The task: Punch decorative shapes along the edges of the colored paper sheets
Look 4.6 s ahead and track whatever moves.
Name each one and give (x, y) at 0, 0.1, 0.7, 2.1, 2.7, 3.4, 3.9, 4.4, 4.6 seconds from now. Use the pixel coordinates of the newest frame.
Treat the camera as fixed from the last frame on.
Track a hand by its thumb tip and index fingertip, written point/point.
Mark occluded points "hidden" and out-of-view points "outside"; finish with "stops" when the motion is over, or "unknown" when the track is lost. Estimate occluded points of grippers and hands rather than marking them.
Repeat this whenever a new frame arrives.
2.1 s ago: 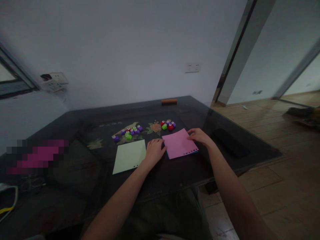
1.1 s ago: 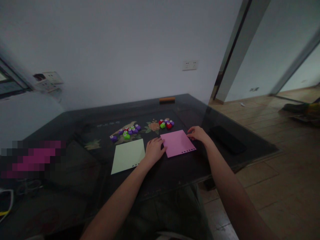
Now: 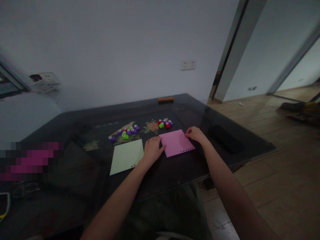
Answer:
pale green paper sheet: (127, 155) (127, 155) (127, 155) (127, 155) (127, 155) (127, 154) (127, 155) (127, 153) (127, 148)
left hand: (165, 145)/(162, 139) (163, 142)/(162, 136) (122, 141)/(123, 141) (128, 152)/(126, 142) (128, 152)/(125, 141) (128, 152)/(125, 142) (128, 152)/(124, 143) (126, 146)/(121, 134) (122, 139)/(116, 132)
right hand: (186, 136)/(187, 136) (186, 136)/(187, 136) (185, 132)/(187, 132) (134, 154)/(135, 141) (139, 142)/(136, 137) (138, 139)/(134, 139) (137, 141)/(135, 138) (138, 143)/(136, 141) (139, 139)/(137, 136)

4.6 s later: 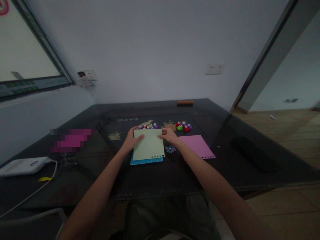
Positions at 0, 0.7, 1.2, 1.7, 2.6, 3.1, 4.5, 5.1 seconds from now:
pale green paper sheet: (149, 144) (151, 129) (152, 128) (158, 122) (173, 119) (171, 121) (172, 119) (176, 117)
green craft punch: (145, 132) (145, 132) (145, 132) (145, 132) (145, 132) (145, 132) (155, 133) (167, 135)
left hand: (143, 135)/(138, 127) (145, 135)/(145, 138) (145, 134)/(144, 138) (137, 130)/(139, 133) (143, 132)/(142, 130) (148, 133)/(142, 133) (155, 131)/(156, 129) (170, 136)/(168, 134)
right hand: (158, 137)/(157, 134) (160, 131)/(160, 131) (159, 137)/(159, 136) (164, 131)/(163, 130) (175, 130)/(175, 128) (174, 131)/(173, 129) (175, 130)/(175, 127) (176, 128)/(177, 124)

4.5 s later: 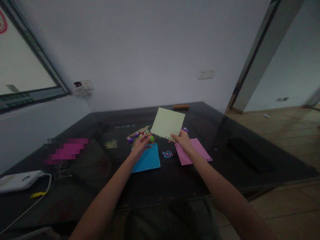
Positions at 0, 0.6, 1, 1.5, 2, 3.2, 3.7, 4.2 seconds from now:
green craft punch: (151, 139) (163, 140) stops
left hand: (151, 137)/(152, 135) (165, 142)/(164, 140) (166, 144)/(164, 139) (166, 143)/(164, 139) (165, 143)/(163, 139) (164, 141)/(162, 142) stops

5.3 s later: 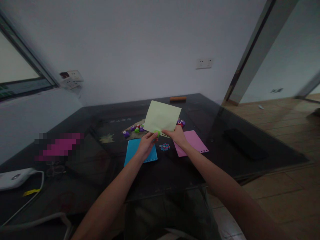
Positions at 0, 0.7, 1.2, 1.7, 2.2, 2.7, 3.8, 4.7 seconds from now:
green craft punch: (157, 133) (157, 133) (157, 133) (157, 134) (156, 133) (158, 133) (160, 135) (162, 144)
left hand: (158, 134)/(157, 135) (158, 133)/(157, 135) (158, 134)/(157, 135) (158, 133)/(157, 135) (158, 133)/(157, 135) (158, 133)/(158, 135) (162, 137)/(162, 132) (159, 148)/(168, 139)
right hand: (162, 131)/(163, 126) (162, 131)/(162, 126) (162, 131)/(163, 126) (162, 131)/(162, 126) (162, 131)/(162, 125) (162, 130)/(163, 125) (165, 127)/(167, 122) (166, 126)/(168, 121)

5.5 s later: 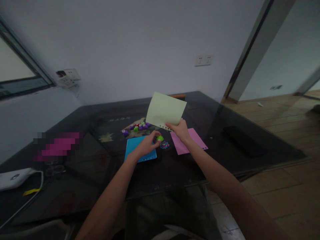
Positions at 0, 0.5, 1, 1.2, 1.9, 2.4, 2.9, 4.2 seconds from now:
pale green paper sheet: (166, 111) (165, 111) (172, 107) (185, 102) (196, 108) (195, 108) (194, 108) (178, 124)
green craft punch: (160, 139) (158, 138) (154, 135) (155, 135) (169, 122) (166, 121) (166, 120) hidden
left hand: (161, 142)/(162, 136) (158, 132)/(161, 136) (154, 130)/(158, 133) (155, 131)/(158, 131) (172, 123)/(171, 125) (167, 123)/(168, 121) (167, 121)/(165, 117) (166, 129)/(166, 130)
right hand: (165, 124)/(167, 119) (165, 124)/(167, 119) (173, 116)/(172, 115) (184, 114)/(184, 113) (196, 117)/(195, 118) (196, 117)/(195, 117) (195, 117)/(194, 116) (189, 124)/(189, 124)

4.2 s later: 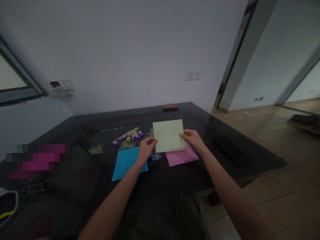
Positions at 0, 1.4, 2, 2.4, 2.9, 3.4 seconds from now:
pale green paper sheet: (169, 135) (181, 151) stops
left hand: (158, 140)/(157, 141) (168, 154)/(167, 150) (168, 156)/(167, 152) (168, 156)/(168, 153) (168, 155)/(168, 153) (157, 146)/(159, 146)
right hand: (180, 135)/(179, 134) (186, 145)/(186, 141) (188, 145)/(187, 140) (190, 145)/(189, 141) (189, 146)/(189, 141) (187, 142)/(188, 141)

